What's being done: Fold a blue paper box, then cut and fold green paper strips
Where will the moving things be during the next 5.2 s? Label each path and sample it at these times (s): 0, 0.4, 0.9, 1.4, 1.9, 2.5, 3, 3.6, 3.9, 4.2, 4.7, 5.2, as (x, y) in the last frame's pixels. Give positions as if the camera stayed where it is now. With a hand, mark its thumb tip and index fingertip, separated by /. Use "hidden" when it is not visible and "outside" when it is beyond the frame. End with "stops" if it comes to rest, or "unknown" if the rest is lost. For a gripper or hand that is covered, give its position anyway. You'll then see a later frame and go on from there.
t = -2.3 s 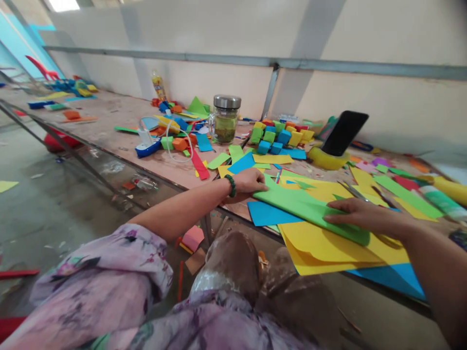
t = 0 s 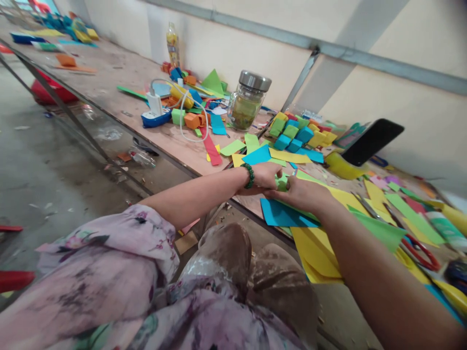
green paper sheet with scalloped edge: (350, 220) (336, 212) (328, 216) (311, 207) (317, 212) (315, 208) (325, 215) (322, 212) (325, 216) (332, 221) (336, 225) (339, 227)
yellow utility knife: (452, 297) (452, 297) (452, 297) (452, 297) (452, 297) (452, 297) (452, 297) (452, 297) (452, 297) (452, 297) outside outside
left hand: (271, 190)/(280, 179) (275, 192)/(279, 175) (275, 192)/(279, 176) (275, 191)/(278, 176) (275, 191)/(278, 176) (325, 263)/(324, 228) (289, 231)/(283, 207) (315, 251)/(302, 219) (288, 219)/(278, 204) (316, 231)/(311, 213) (327, 239)/(349, 221) (326, 241)/(354, 222)
right hand: (266, 192)/(284, 187) (277, 197)/(297, 198) (279, 201)/(299, 197) (302, 214)/(321, 212) (343, 239)/(364, 247) (348, 250)/(334, 236) (385, 282)/(361, 263) (343, 256)/(329, 248) (385, 284)/(359, 264) (436, 301)/(402, 275) outside/(460, 316) outside

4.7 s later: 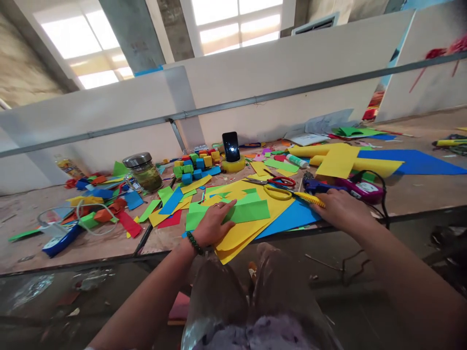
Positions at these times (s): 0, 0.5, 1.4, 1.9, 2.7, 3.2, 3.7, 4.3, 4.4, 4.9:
green paper sheet with scalloped edge: (232, 209) (231, 210) (237, 218) (235, 219) (232, 219) (238, 220) (245, 222) (256, 224) stops
yellow utility knife: (310, 198) (327, 191) (322, 243) (317, 245) (309, 249) (315, 251) (321, 253) (317, 254) (321, 255) (318, 257)
left hand: (234, 222)/(236, 201) (232, 224)/(235, 200) (237, 233)/(246, 220) (241, 232)/(250, 220) (241, 231)/(251, 221) unknown
right hand: (314, 203)/(317, 203) (320, 194)/(331, 199) (318, 237)/(309, 234) unknown

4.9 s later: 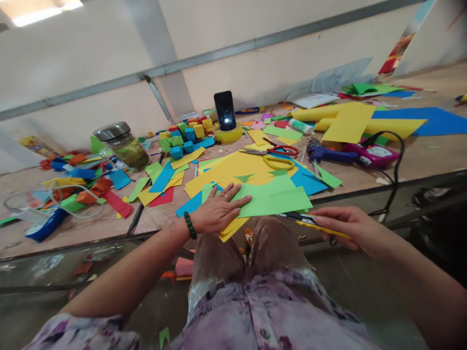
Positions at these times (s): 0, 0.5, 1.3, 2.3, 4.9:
yellow utility knife: (322, 227) (318, 230) hidden (284, 226) (382, 178)

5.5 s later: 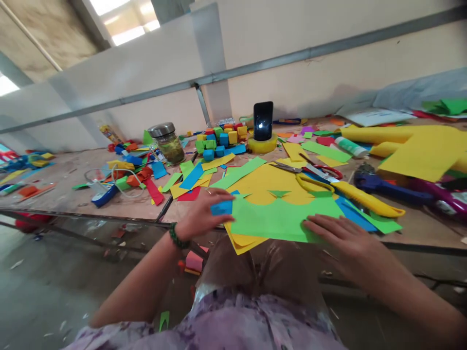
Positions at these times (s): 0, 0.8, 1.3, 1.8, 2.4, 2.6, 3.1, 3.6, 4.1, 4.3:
green paper sheet with scalloped edge: (283, 219) (266, 179) (262, 169) (256, 190) (240, 200) (246, 201) (247, 201) (251, 201) (252, 200) (255, 200)
left hand: (233, 216)/(233, 198) (210, 158)/(209, 168) (207, 169)/(211, 163) (212, 196)/(226, 190) (223, 204)/(221, 213) (219, 201)/(215, 208) (219, 199)/(219, 192) (219, 200)/(219, 191) (217, 203)/(222, 194) (216, 204)/(224, 194)
right hand: (323, 241)/(309, 222) (289, 158)/(295, 166) (286, 153)/(288, 161) (300, 196)/(290, 200) (237, 205)/(244, 209) (231, 203)/(243, 202) (229, 202)/(243, 199) stops

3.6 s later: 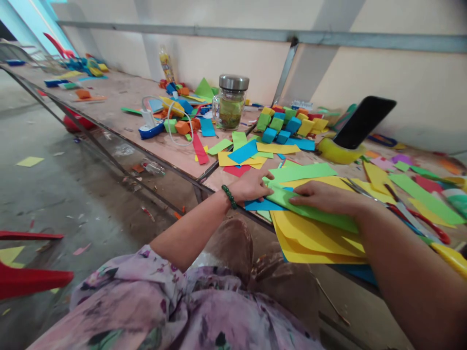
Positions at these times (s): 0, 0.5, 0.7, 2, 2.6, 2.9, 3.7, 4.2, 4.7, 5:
green paper sheet with scalloped edge: (321, 214) (324, 215) (327, 216) (359, 217) (357, 213) (357, 213) (356, 213) (356, 213) (359, 214) (360, 209)
left hand: (273, 192)/(275, 182) (270, 195)/(276, 186) (267, 194)/(278, 188) (266, 193)/(276, 186) (266, 193)/(279, 185) (268, 194)/(282, 187) (260, 196)/(276, 200) (261, 199)/(274, 205) (265, 206)/(271, 207) (270, 207)/(274, 207)
right hand: (287, 199)/(305, 203) (285, 201)/(305, 205) (285, 200)/(303, 205) (288, 194)/(296, 201) (288, 193)/(295, 201) (288, 194)/(295, 200) (289, 193)/(296, 201) (288, 193)/(296, 201) (288, 193)/(296, 201) (289, 196)/(292, 195)

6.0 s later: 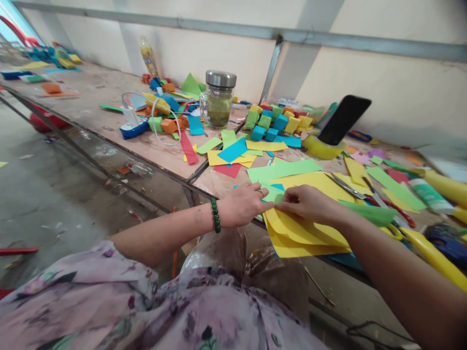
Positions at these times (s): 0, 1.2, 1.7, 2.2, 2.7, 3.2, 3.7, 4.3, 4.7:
green paper sheet with scalloped edge: (341, 208) (313, 208) (316, 205) (350, 238) (308, 337) outside (324, 199) (309, 204) (301, 205)
left hand: (259, 205)/(268, 205) (252, 205)/(272, 205) (252, 202)/(271, 202) (296, 217)/(295, 215) (242, 285)/(255, 301) (241, 306)/(247, 302) (268, 193)/(264, 179) (296, 203)/(283, 199) (294, 203)/(283, 200)
right hand: (277, 204)/(289, 210) (371, 238)/(385, 248) (370, 222)/(375, 216) outside outside outside (410, 208)/(407, 221) (349, 211)/(354, 209) (310, 205)/(312, 204)

